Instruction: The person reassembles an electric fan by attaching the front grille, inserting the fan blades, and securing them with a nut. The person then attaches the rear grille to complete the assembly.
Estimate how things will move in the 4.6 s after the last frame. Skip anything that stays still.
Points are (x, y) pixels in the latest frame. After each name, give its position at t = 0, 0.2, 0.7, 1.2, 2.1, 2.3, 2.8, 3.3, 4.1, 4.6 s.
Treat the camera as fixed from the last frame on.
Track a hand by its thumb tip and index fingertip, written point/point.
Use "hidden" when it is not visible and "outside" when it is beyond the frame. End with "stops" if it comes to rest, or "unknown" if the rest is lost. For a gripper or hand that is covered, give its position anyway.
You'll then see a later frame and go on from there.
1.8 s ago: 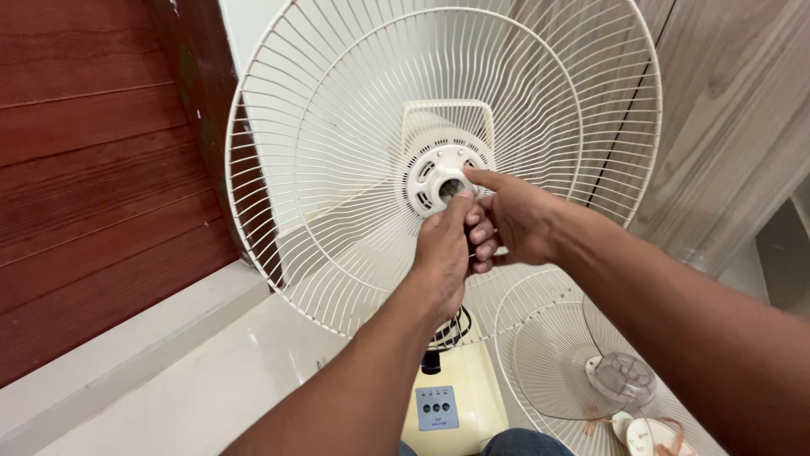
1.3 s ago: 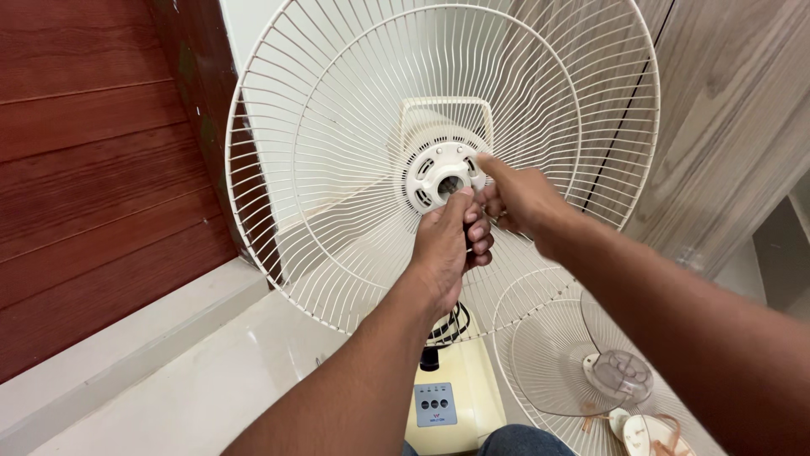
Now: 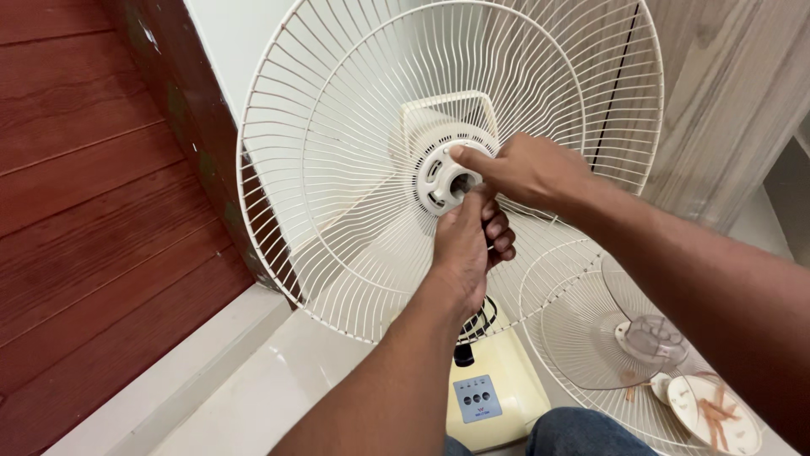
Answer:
right hand: (460, 159)/(493, 193) (446, 168)/(486, 194) (488, 165)/(453, 205) (452, 165)/(510, 193) (490, 173)/(475, 230) (490, 174)/(482, 222) (488, 140)/(484, 193) (472, 162)/(482, 207) (473, 147)/(488, 187) (484, 175)/(490, 213)

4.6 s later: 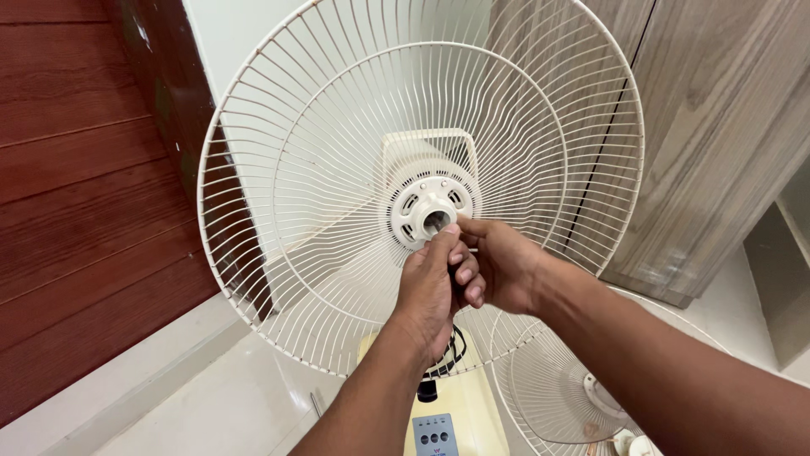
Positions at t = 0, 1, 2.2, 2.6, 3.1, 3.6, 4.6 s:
right hand: (464, 217)/(464, 257) (453, 198)/(454, 244) (444, 195)/(453, 250) (450, 210)/(407, 251) (409, 207)/(472, 232) (438, 195)/(451, 250) (410, 216)/(462, 224)

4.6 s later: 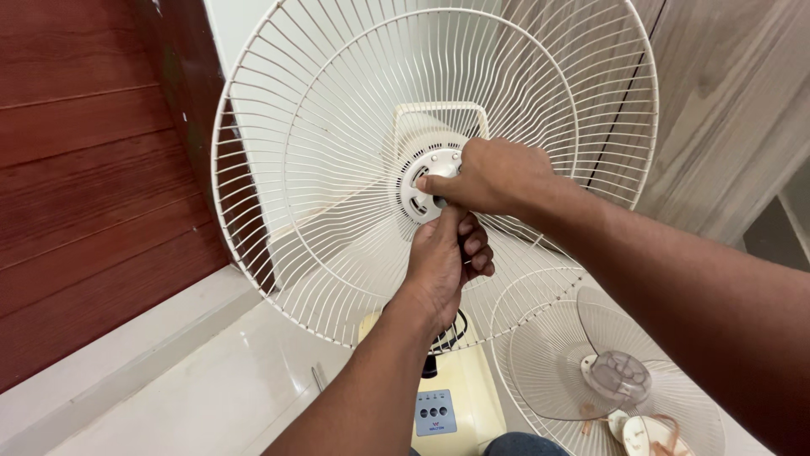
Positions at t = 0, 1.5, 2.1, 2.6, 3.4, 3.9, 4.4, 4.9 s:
left hand: (464, 198)/(461, 232) (459, 190)/(457, 232) (459, 189)/(461, 228) (460, 189)/(462, 228) (452, 187)/(477, 219) (424, 169)/(466, 208) (417, 165)/(460, 195) (432, 157)/(452, 204)
right hand: (424, 187)/(475, 198) (425, 189)/(471, 202) (451, 170)/(463, 216) (467, 167)/(470, 218) (470, 176)/(488, 214) (472, 174)/(470, 208) (441, 199)/(472, 207) (459, 208)/(467, 212)

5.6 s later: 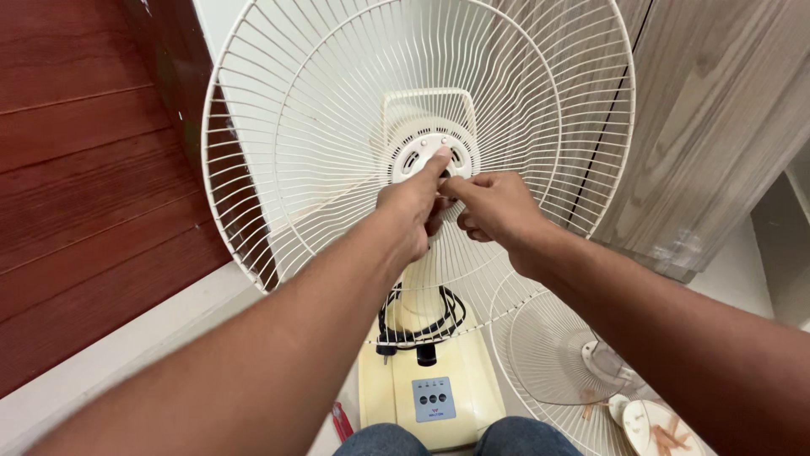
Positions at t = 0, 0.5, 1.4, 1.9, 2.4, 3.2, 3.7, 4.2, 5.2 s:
clear plastic fan blade: (615, 365) (615, 365) (615, 365) (750, 364) outside (478, 254) (482, 231) (488, 223) (455, 207)
left hand: (448, 151)/(447, 187) (448, 258)/(475, 277) (506, 359)/(516, 364) (531, 353)/(537, 361) (651, 301)/(602, 284) (424, 250)/(425, 224) (437, 231)/(431, 213) (441, 215)/(430, 203) (228, 89)/(236, 54)
right hand: (445, 187)/(447, 209) (517, 286)/(497, 299) (602, 414)/(587, 416) (692, 422)/(680, 413) outside (509, 276)/(497, 242) (512, 243)/(486, 237) (509, 241)/(488, 232) (473, 230)/(482, 232)

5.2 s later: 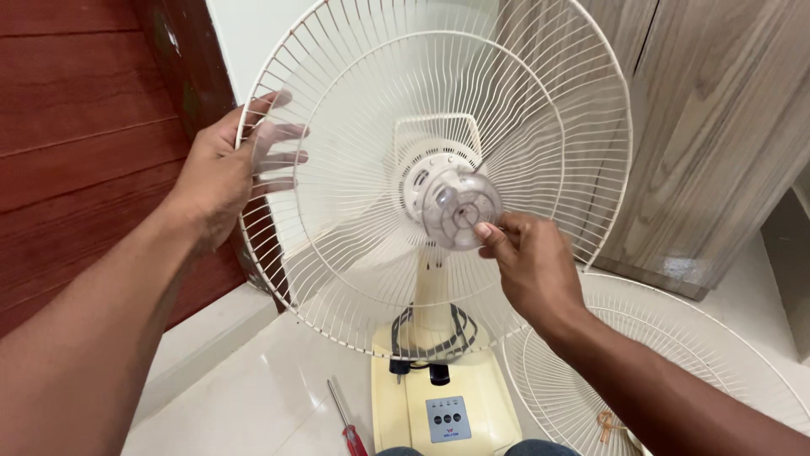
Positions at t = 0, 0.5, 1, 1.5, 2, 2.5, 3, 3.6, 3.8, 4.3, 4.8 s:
left hand: (278, 124)/(282, 96) (273, 124)/(278, 91) (260, 140)/(273, 115) (257, 134)/(275, 111) (260, 126)/(277, 103) (263, 132)/(279, 109) (260, 132)/(276, 111) (262, 131)/(279, 113) (261, 131)/(276, 113) (263, 133)/(277, 112) (453, 216)/(468, 173)
right hand: (479, 234)/(487, 237) (446, 209)/(417, 233) (489, 231)/(505, 244) (425, 247)/(455, 170) (430, 240)/(456, 165) (428, 234)/(478, 180) (418, 216)/(488, 180) (423, 213)/(489, 187) (425, 230)/(489, 184) (422, 219)/(491, 182) (509, 261)/(522, 259)

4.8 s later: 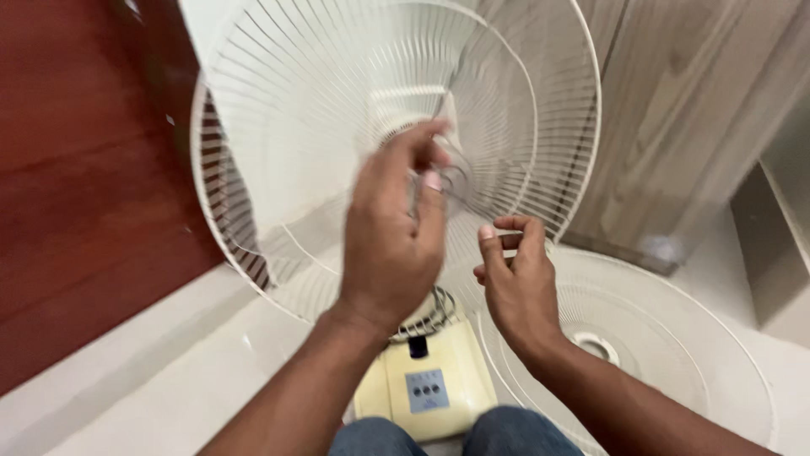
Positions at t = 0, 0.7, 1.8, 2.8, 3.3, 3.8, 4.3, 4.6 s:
small white blade cap nut: hidden (599, 398) (554, 258) (527, 227) (502, 199) (509, 189) (508, 195) (518, 203)
cream table fan with rear grille: (414, 215) (414, 215) (414, 215) (393, 186) (381, 183) (379, 113) (380, 65) (382, 64)
left hand: (427, 176)/(442, 129) (482, 324)/(494, 326) (357, 330)/(359, 327) (340, 260)/(320, 218) (331, 234)/(313, 194) (286, 201)/(262, 182) outside/(163, 23) outside/(142, 15)
right hand: (486, 229)/(499, 228) (597, 407)/(606, 383) (563, 268)/(556, 269) (531, 232)/(498, 208) (505, 204)/(490, 187) (509, 191)/(494, 184) (502, 202)/(493, 192) (511, 207)/(500, 202)

